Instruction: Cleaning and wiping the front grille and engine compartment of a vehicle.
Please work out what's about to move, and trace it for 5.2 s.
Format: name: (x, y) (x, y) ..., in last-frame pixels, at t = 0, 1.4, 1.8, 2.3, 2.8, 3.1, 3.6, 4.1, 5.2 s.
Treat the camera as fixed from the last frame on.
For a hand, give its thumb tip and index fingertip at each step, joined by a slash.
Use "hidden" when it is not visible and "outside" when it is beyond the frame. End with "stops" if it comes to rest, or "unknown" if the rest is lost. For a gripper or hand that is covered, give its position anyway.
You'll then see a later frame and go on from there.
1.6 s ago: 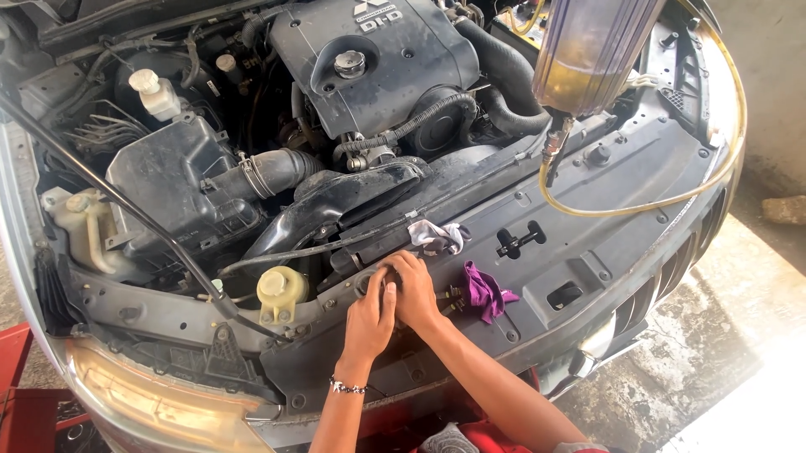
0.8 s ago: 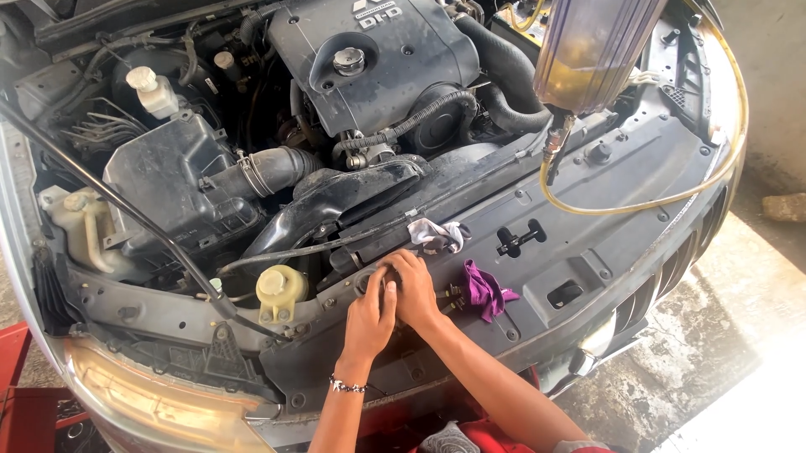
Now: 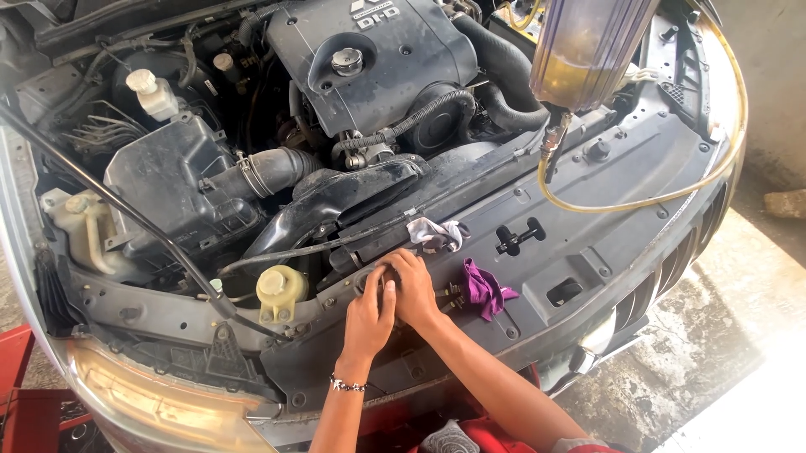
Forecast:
grey dirty rag: hidden hidden hidden hidden hidden hidden (383, 292) (385, 298) (416, 264)
left hand: (390, 285)/(385, 266) (391, 283)/(385, 267) (391, 284)/(385, 267) (391, 284)/(386, 269) (390, 287)/(385, 271) (389, 289)/(384, 273) (360, 279)/(352, 262) (379, 289)/(366, 277) (399, 269)/(388, 249)
right hand: (386, 278)/(383, 263) (386, 278)/(383, 264) (386, 277)/(382, 264) (385, 276)/(382, 265) (384, 279)/(380, 267) (382, 280)/(379, 270) (389, 267)/(383, 259) (394, 265)/(388, 258) (430, 231)/(421, 230)

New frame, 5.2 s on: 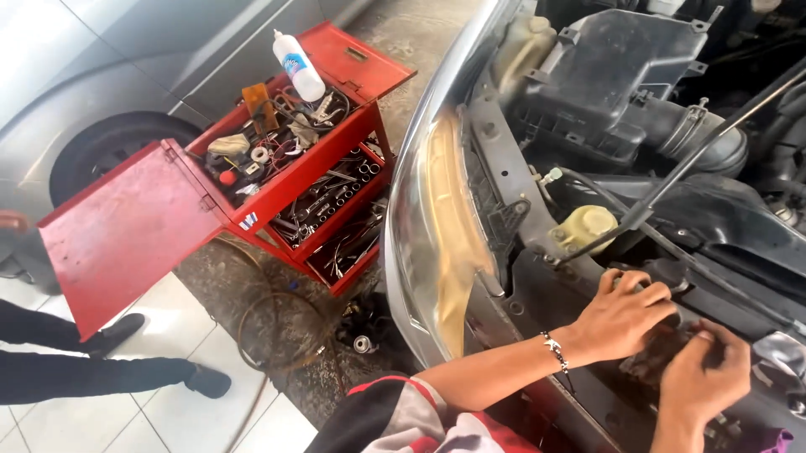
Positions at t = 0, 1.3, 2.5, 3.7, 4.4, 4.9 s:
white stained rag: (783, 359) (783, 359) outside outside stops
grey dirty rag: (661, 346) (711, 439) stops
purple cloth: (781, 445) outside outside stops
left hand: (646, 331)/(668, 310) (706, 400)/(706, 396) (717, 379)/(748, 366) (714, 380)/(745, 364) stops
right hand: (704, 344)/(697, 334) (775, 403)/(775, 394) (777, 370)/(781, 362) (697, 303)/(709, 292) (694, 303)/(714, 294) (696, 306)/(716, 298)

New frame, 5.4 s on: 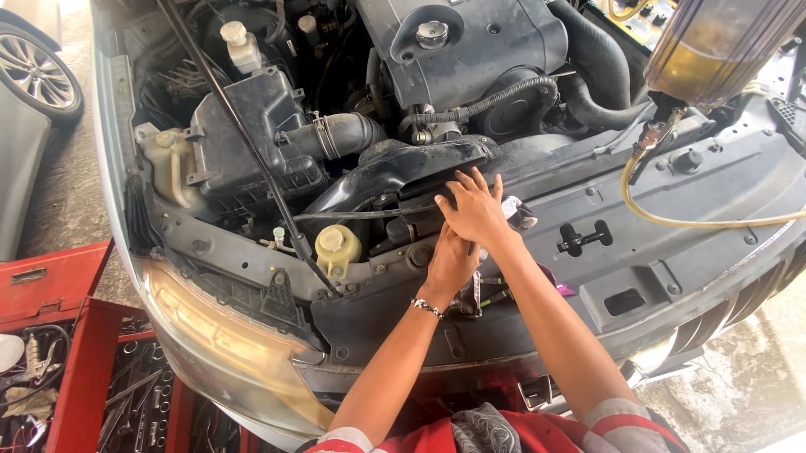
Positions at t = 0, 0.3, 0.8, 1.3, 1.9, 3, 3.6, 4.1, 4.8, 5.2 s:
right hand: (439, 199)/(451, 182) (441, 199)/(452, 184) (454, 192)/(459, 180) (448, 191)/(460, 193) (459, 187)/(476, 200) (490, 232)/(502, 208) stops

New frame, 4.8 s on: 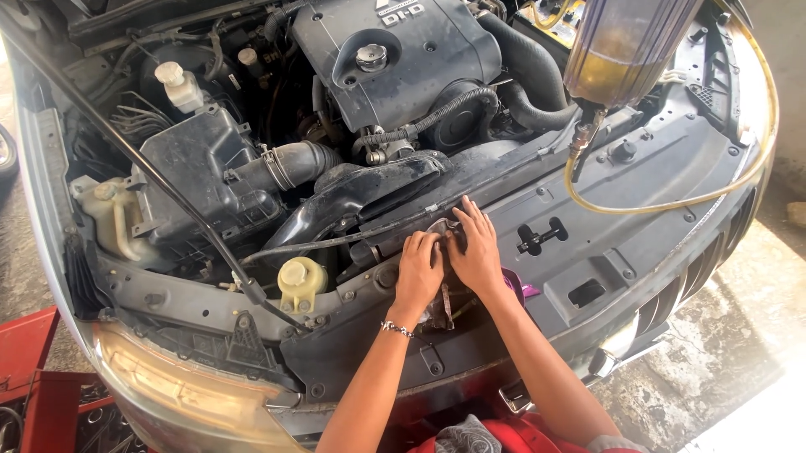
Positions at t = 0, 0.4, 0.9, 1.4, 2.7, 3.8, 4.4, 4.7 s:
left hand: (438, 248)/(438, 237) (437, 247)/(437, 237) (435, 249)/(435, 240) (433, 247)/(432, 236) (425, 243)/(425, 231) (430, 255)/(430, 245) stops

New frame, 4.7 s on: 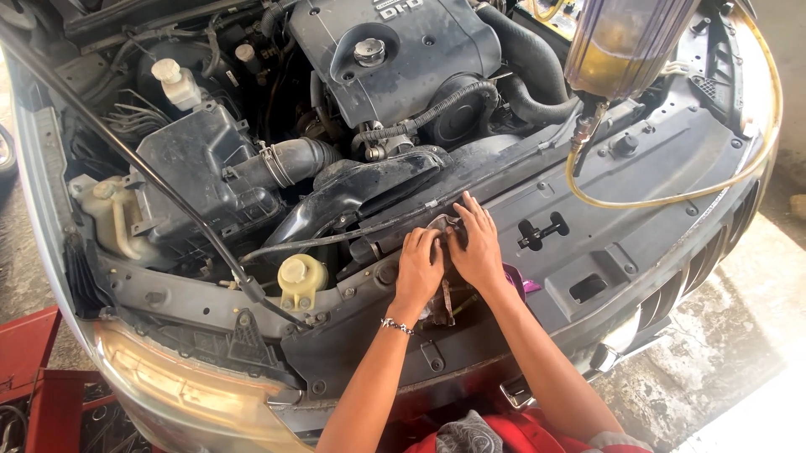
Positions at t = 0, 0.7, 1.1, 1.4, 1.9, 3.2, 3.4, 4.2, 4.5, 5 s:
left hand: (438, 243)/(438, 234) (437, 243)/(438, 234) (437, 244)/(437, 234) (438, 244)/(438, 234) (439, 247)/(439, 237) (436, 246)/(436, 236) (435, 243)/(435, 234) (434, 235)/(434, 225) (432, 233)/(432, 223) (441, 234)/(445, 215)
right hand: (451, 230)/(457, 204) (451, 231)/(458, 205) (451, 232)/(457, 205) (452, 233)/(458, 206) (451, 234)/(458, 208) (448, 234)/(454, 208) (447, 231)/(454, 204) (447, 221)/(452, 194) (445, 220)/(451, 192) (454, 216)/(460, 188)

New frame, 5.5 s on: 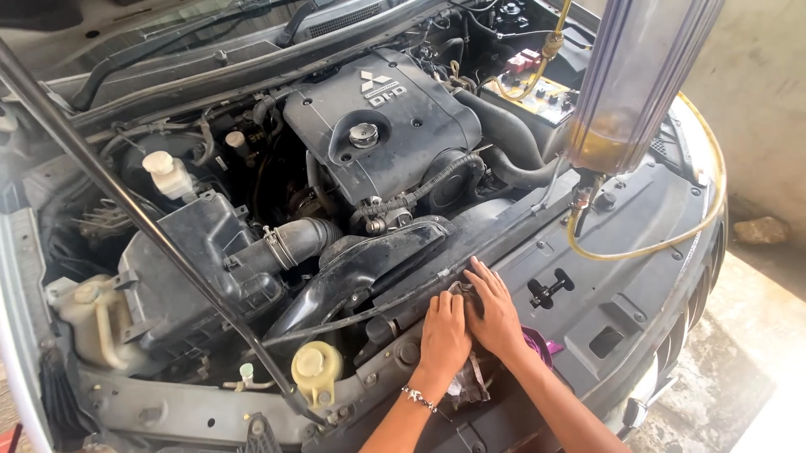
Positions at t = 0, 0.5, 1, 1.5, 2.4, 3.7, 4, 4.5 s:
white stained rag: (462, 291) (462, 291) (462, 291) (462, 291) (462, 291) (451, 316) (460, 288) (509, 280)
grey dirty rag: (470, 383) (470, 383) (470, 383) (470, 383) (470, 383) (471, 375) (459, 356) (427, 361)
left hand: (460, 322)/(461, 302) (454, 323)/(455, 304) (457, 324)/(458, 304) (458, 326)/(455, 312) (462, 349)/(457, 326) (451, 360)/(447, 342) (459, 348)/(448, 338) (462, 352)/(442, 326)
right hand: (469, 301)/(468, 270) (462, 302)/(460, 271) (464, 300)/(464, 272) (461, 308)/(462, 281) (470, 324)/(466, 297) (463, 313)/(456, 293) (471, 292)/(464, 272) (513, 285)/(501, 267)

